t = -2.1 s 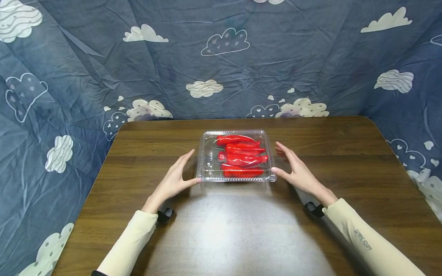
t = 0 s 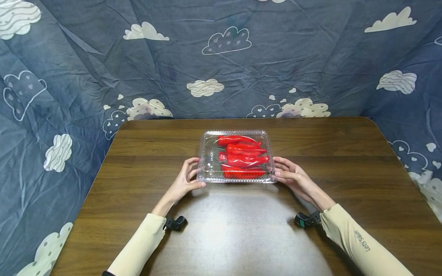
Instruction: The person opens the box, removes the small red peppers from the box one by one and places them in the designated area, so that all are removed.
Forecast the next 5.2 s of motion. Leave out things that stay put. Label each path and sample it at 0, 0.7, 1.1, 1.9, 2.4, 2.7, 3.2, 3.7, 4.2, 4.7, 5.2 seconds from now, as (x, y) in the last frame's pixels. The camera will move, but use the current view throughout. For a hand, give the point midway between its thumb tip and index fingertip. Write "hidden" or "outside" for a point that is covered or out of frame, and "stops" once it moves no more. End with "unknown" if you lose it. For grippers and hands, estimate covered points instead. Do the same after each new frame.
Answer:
right hand: (279, 165) (279, 166) (279, 167) (275, 173) (275, 173) (275, 175) (275, 178) (275, 179) (279, 178) (278, 178) (278, 172)

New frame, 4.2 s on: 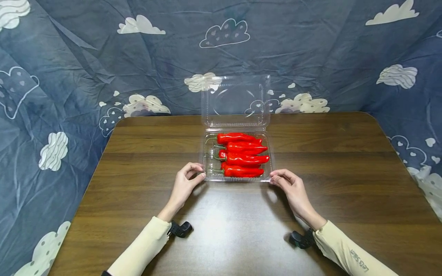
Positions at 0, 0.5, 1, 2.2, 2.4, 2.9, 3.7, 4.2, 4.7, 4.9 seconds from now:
clear plastic clamshell box: (237, 152) (237, 152) (237, 152) (237, 152) (237, 152) (234, 159) (225, 170) (222, 172) (219, 172) (217, 172)
left hand: (210, 172) (211, 173) (210, 168) (212, 145) (212, 146) (208, 152) (200, 162) (197, 164) (194, 165) (193, 165)
right hand: (278, 175) (277, 175) (277, 169) (274, 145) (274, 145) (271, 152) (264, 164) (267, 160) (263, 158) (261, 157)

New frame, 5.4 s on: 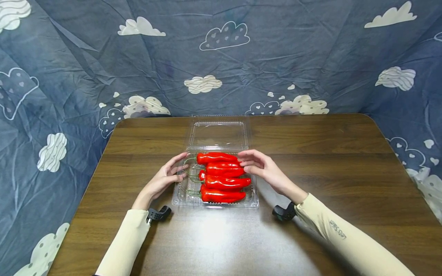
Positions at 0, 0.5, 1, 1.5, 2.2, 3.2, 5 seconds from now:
red pepper: (227, 182) (227, 182) (226, 182) (225, 184) (235, 174) (252, 165) (266, 160)
right hand: (247, 162) (232, 172) (228, 178) (226, 180) (237, 166) (257, 156) (273, 151)

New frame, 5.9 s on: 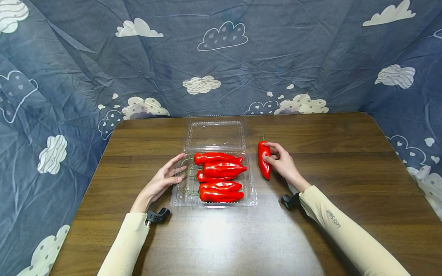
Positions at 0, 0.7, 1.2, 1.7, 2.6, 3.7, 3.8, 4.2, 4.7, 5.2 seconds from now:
right hand: (271, 151) (272, 150) (275, 149) (269, 148) (243, 164) (225, 189) (224, 190) (224, 194) (224, 194) (225, 189)

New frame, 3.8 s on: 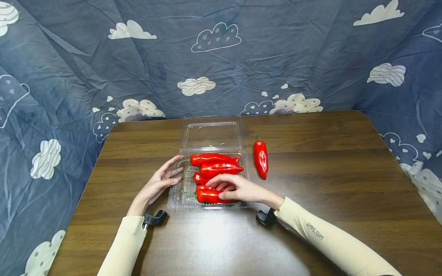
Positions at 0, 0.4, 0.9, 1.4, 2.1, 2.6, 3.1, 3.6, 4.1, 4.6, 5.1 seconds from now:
red pepper: (218, 197) (219, 197) (219, 197) (219, 194) (221, 189) (222, 184) (230, 175) (238, 170) (246, 167) (255, 164) (263, 159)
right hand: (220, 190) (220, 194) (220, 194) (221, 189) (221, 181) (224, 176) (234, 165) (245, 160) (254, 157) (263, 154) (274, 149)

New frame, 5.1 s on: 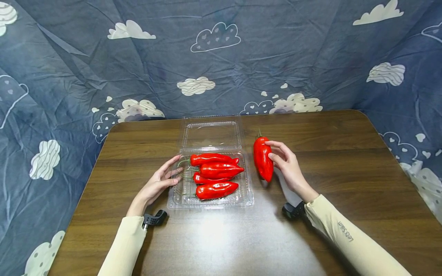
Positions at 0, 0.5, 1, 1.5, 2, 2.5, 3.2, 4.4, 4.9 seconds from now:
red pepper: (263, 159) (273, 156) stops
right hand: (274, 148) (283, 145) (284, 147) (283, 148) (280, 149) (280, 149) (283, 146) (270, 149) (255, 153)

